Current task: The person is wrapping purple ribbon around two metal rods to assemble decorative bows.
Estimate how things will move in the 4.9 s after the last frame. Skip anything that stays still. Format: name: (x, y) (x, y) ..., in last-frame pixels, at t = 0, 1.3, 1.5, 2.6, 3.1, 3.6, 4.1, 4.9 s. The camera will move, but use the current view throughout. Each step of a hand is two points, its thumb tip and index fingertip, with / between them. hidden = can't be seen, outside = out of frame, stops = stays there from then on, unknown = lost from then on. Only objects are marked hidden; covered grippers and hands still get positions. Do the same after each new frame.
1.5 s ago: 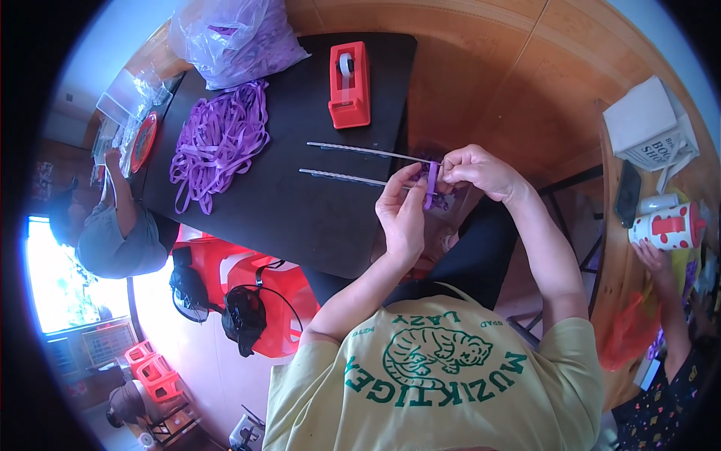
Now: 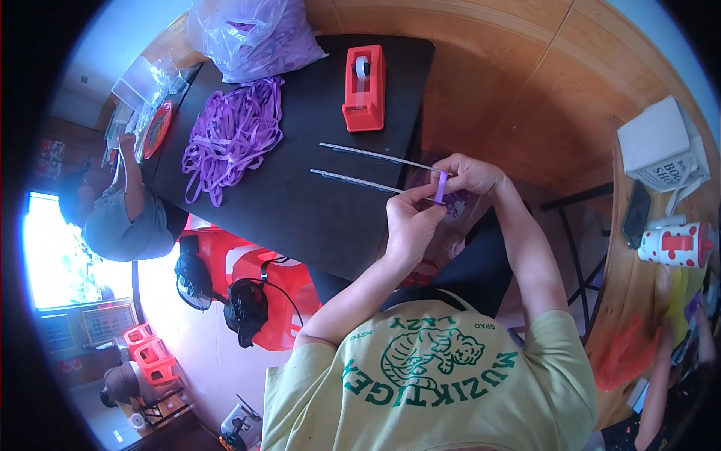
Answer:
left hand: (443, 210)/(440, 187) (430, 206)/(421, 199) (429, 206)/(419, 200) (435, 202)/(430, 193) (441, 203)/(443, 190) (438, 205)/(440, 190) (427, 200)/(437, 191) (421, 202)/(433, 191)
right hand: (439, 193)/(435, 190) (425, 179)/(415, 170) (446, 150)/(438, 143) (427, 181)/(434, 180) (452, 193)/(452, 190) (453, 185)/(441, 177) (464, 183)/(435, 187) (449, 186)/(437, 189)

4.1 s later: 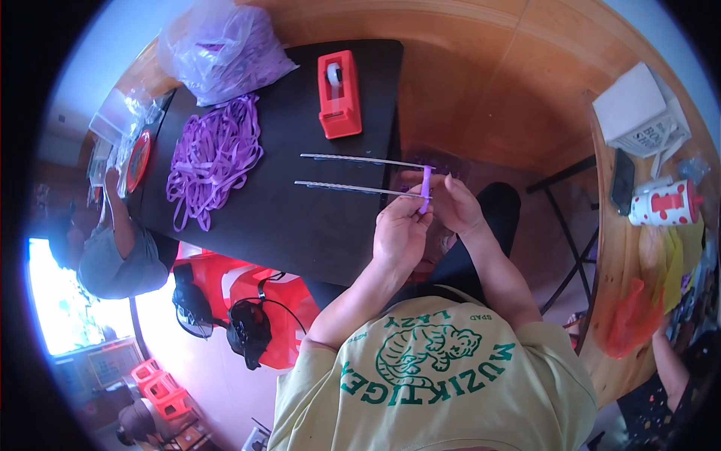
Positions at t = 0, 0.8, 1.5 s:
right hand: (448, 175)/(420, 182) (434, 180)/(423, 185) (436, 180)/(429, 182)

